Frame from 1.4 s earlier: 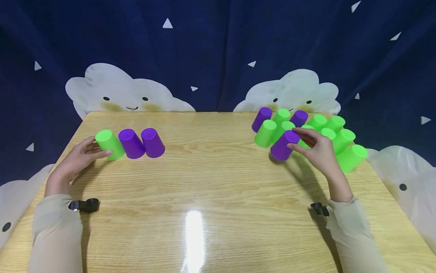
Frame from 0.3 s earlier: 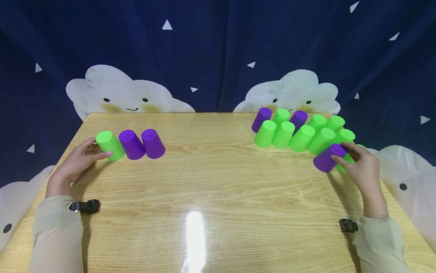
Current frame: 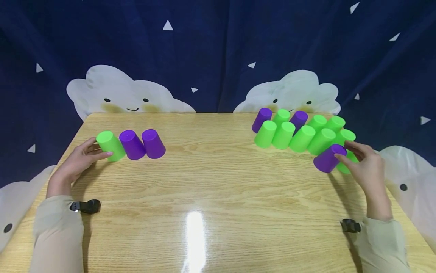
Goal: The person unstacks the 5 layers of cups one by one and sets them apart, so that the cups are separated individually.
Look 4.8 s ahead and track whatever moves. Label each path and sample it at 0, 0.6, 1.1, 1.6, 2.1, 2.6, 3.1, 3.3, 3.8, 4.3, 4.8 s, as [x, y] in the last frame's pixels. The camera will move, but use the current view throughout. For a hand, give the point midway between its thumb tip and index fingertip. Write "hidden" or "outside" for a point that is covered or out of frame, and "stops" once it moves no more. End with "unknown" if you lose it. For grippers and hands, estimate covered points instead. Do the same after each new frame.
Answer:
purple plastic cup: [153, 144] [153, 144] [153, 144] [153, 144] [153, 144] [154, 144] [154, 143] [157, 141] [180, 139] [218, 138] [257, 143]
right hand: [343, 147] [318, 135] [263, 124] [202, 122] [157, 130] [151, 136] [152, 135] [155, 133] [182, 130] [222, 130] [263, 135]

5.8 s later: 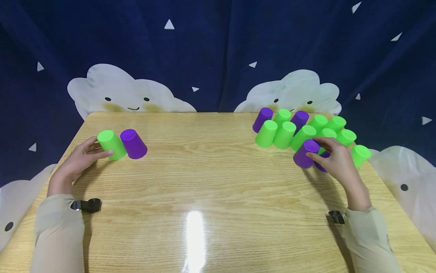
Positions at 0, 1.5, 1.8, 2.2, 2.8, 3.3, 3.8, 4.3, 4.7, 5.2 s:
purple plastic cup: [134, 144] [134, 144] [134, 144] [134, 144] [133, 144] [137, 142] [142, 136] [176, 134] [222, 136] [261, 142]
right hand: [311, 146] [282, 133] [244, 127] [179, 118] [130, 132] [131, 135] [139, 128] [176, 126] [225, 127] [266, 134]

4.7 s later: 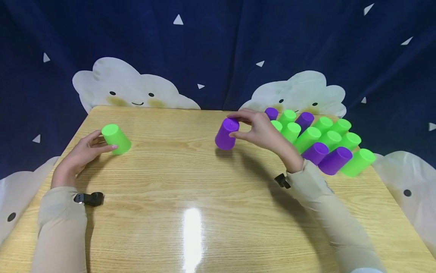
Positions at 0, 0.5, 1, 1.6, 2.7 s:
purple plastic cup: [227, 134] [266, 142] [289, 149] [292, 153] [293, 154]
green plastic cup: [116, 140] [116, 140] [116, 140] [116, 139] [232, 131]
right hand: [231, 126] [272, 134] [295, 142] [300, 146] [299, 146]

